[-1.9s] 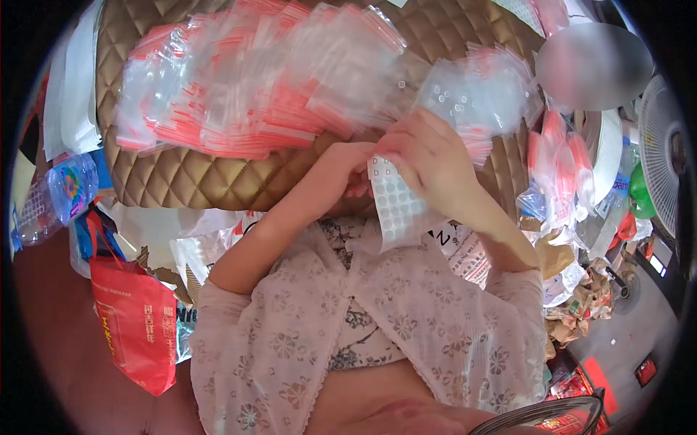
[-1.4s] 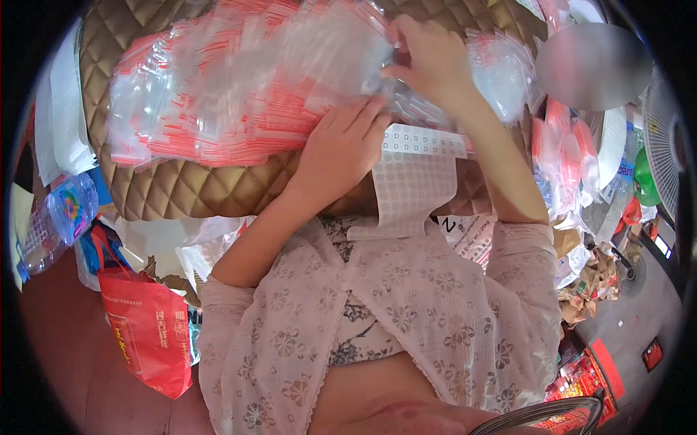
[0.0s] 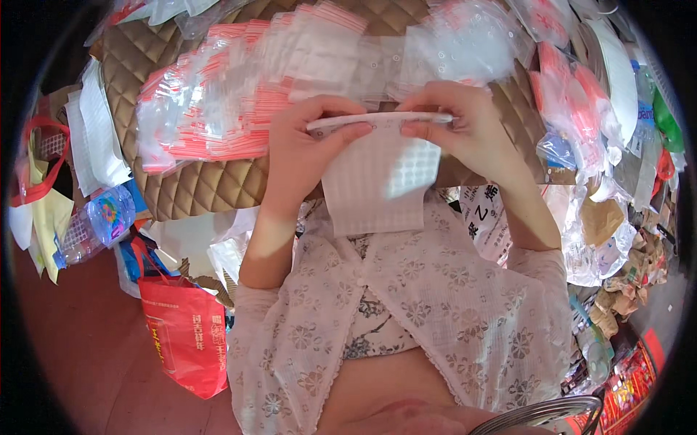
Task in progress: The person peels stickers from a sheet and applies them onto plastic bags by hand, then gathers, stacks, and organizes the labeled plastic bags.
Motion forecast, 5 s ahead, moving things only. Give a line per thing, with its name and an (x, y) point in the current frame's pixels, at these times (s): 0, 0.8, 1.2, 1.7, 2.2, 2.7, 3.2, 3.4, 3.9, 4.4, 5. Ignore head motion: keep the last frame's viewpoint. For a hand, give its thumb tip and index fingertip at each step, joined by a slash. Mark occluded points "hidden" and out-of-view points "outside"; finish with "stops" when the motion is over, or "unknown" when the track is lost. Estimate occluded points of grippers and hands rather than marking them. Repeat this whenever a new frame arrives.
white sticker sheet: (379, 169) (380, 169) (375, 172) (376, 174) (399, 166) (399, 163) (411, 162) (412, 164) (395, 160) stops
left hand: (353, 106)/(351, 106) (363, 129)/(362, 119) (344, 127)/(353, 124) (343, 137)/(345, 125) (375, 131)/(376, 110) (375, 131)/(371, 112) (390, 129)/(387, 109) (388, 131)/(386, 111) (366, 132)/(360, 113) (365, 130)/(361, 112) (360, 113)/(374, 114)
right hand: (412, 121)/(414, 115) (411, 117)/(401, 107) (409, 133)/(391, 117) (400, 102)/(386, 83) (358, 75)/(353, 54) (404, 71)/(406, 43) (403, 85)/(399, 53) (387, 79)/(386, 45) (366, 50)/(363, 31) (352, 75)/(351, 53) (392, 113)/(379, 104)

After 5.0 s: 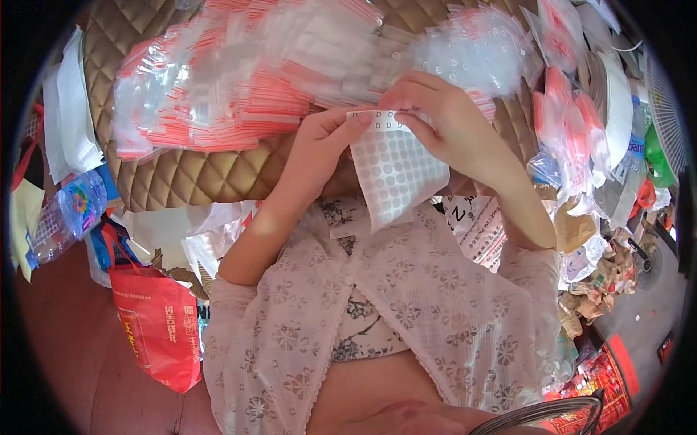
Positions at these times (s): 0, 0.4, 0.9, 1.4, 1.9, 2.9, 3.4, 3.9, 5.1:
white sticker sheet: (396, 165) (392, 175) (400, 163) (398, 161) (398, 161) (383, 166) (399, 140) (400, 142) (395, 171)
left hand: (369, 114)/(380, 116) (361, 113)/(375, 127) (364, 121)/(366, 104) (371, 125)/(372, 102) (361, 118)/(369, 98) (343, 111)/(350, 125) (361, 102)/(365, 86) (360, 108)/(359, 101) (354, 117)/(361, 103)
right hand: (401, 118)/(390, 107) (404, 144)/(384, 114) (384, 66)/(379, 53) (367, 52)/(362, 34) (363, 48)/(370, 31) (383, 119)/(370, 108) (392, 40)/(395, 16) (397, 54)/(403, 32) (420, 120)/(425, 113)

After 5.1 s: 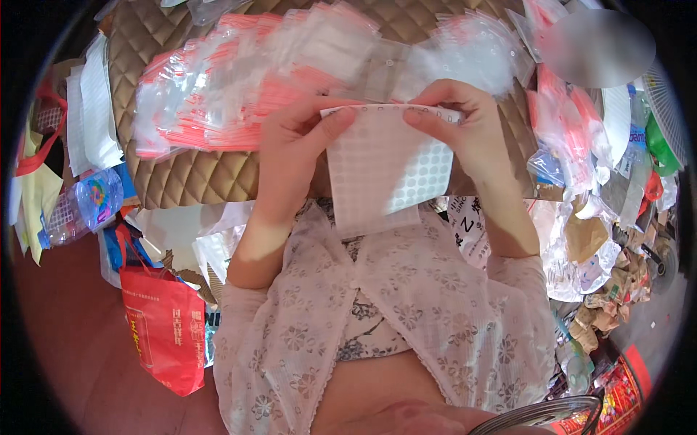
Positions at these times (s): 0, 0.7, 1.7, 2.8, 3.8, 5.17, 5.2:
white sticker sheet: (388, 163) (383, 155) (385, 153) (389, 148) (390, 157) (393, 141) (393, 141)
left hand: (347, 113)/(353, 102) (372, 103)/(375, 95) (367, 114)/(366, 92) (364, 111)/(363, 89) (358, 102)/(363, 123) (361, 104)/(363, 83) (363, 105)/(365, 84)
right hand: (410, 117)/(414, 110) (415, 110)/(411, 91) (370, 56)/(363, 35) (361, 40)/(367, 19) (395, 117)/(381, 97) (379, 28)/(379, 13) (376, 39)/(376, 23)

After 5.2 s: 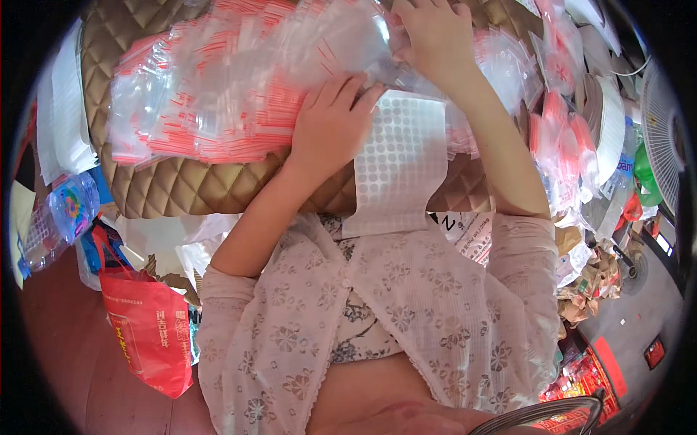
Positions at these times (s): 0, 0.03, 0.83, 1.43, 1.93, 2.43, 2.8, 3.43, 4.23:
white sticker sheet: (400, 156) (400, 155) (418, 192) (401, 182) (422, 181) (408, 187) (396, 179) (348, 150) hidden
left hand: (369, 112)/(375, 90) (371, 112)/(376, 91) (384, 136)/(384, 138) (360, 113)/(372, 138) (388, 145)/(376, 149) (363, 156)/(359, 156) (351, 132)/(351, 129) (189, 195)/(173, 130) (70, 160)/(70, 158)
right hand: (399, 29)/(403, 13) (393, 40)/(396, 23) (399, 139)/(400, 129) (390, 137)/(380, 123) (400, 47)/(414, 32) (398, 55)/(418, 42) (393, 133)/(396, 113) (497, 156)/(499, 138) (521, 53)/(525, 68)

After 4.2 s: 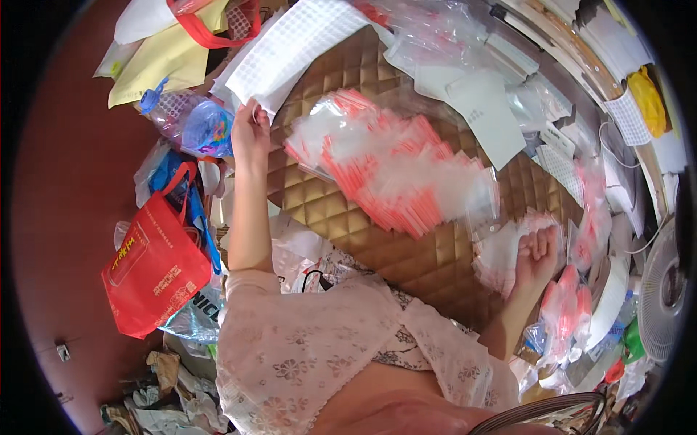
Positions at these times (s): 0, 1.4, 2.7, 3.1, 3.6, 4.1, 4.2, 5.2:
white sticker sheet: (289, 52) (285, 66) stops
stack of small labeled red-striped zip bags: (510, 252) (510, 252) (514, 247) (514, 247) (511, 243) (519, 233) (518, 234) (484, 264)
left hand: (250, 103)/(250, 101) (499, 240)/(501, 233) (519, 241)/(512, 230) (517, 245)/(519, 221) (520, 245)/(517, 215) (524, 238)/(506, 196) (522, 242)/(505, 199) (448, 280)/(477, 223)
right hand: (553, 230)/(552, 240) (569, 275)/(575, 272) (522, 250)/(541, 232) (517, 250)/(550, 233) (522, 258)/(536, 242) (534, 315)/(534, 256) (528, 315)/(532, 258) (492, 284)/(509, 263)

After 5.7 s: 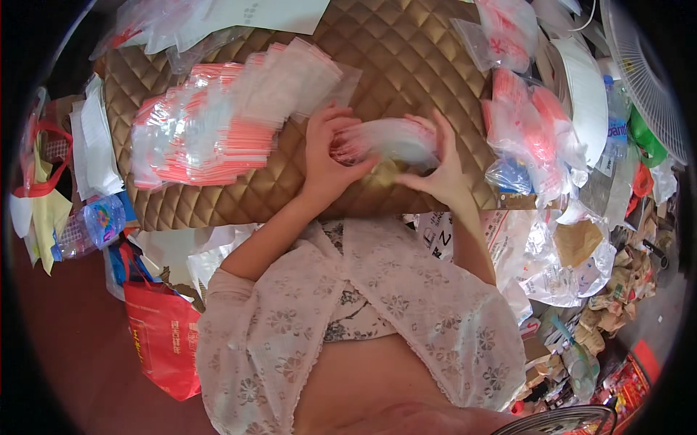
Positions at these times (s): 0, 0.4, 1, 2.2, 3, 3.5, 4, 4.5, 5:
stack of small labeled red-striped zip bags: (386, 141) (390, 149) (374, 165) (341, 123) (440, 142) (430, 134) (375, 150) (347, 173) (342, 127)
larger clear plastic bag: hidden hidden hidden outside (411, 65) (390, 112) (330, 143) (305, 167) (333, 117)
left hand: (374, 158)/(350, 113) (387, 163)/(370, 131) (382, 195)/(384, 177) outside (418, 112)/(433, 93) (423, 180)/(441, 163) (378, 178)/(356, 101) (369, 241)/(377, 150) (366, 155)/(368, 136)
right hand: (400, 189)/(433, 107) (391, 172)/(397, 129) (381, 135)/(359, 126) (346, 111)/(332, 110) (439, 139)/(451, 116) (431, 135)/(457, 123) (369, 176)/(391, 126) (374, 204)/(365, 149) (376, 178)/(365, 160)

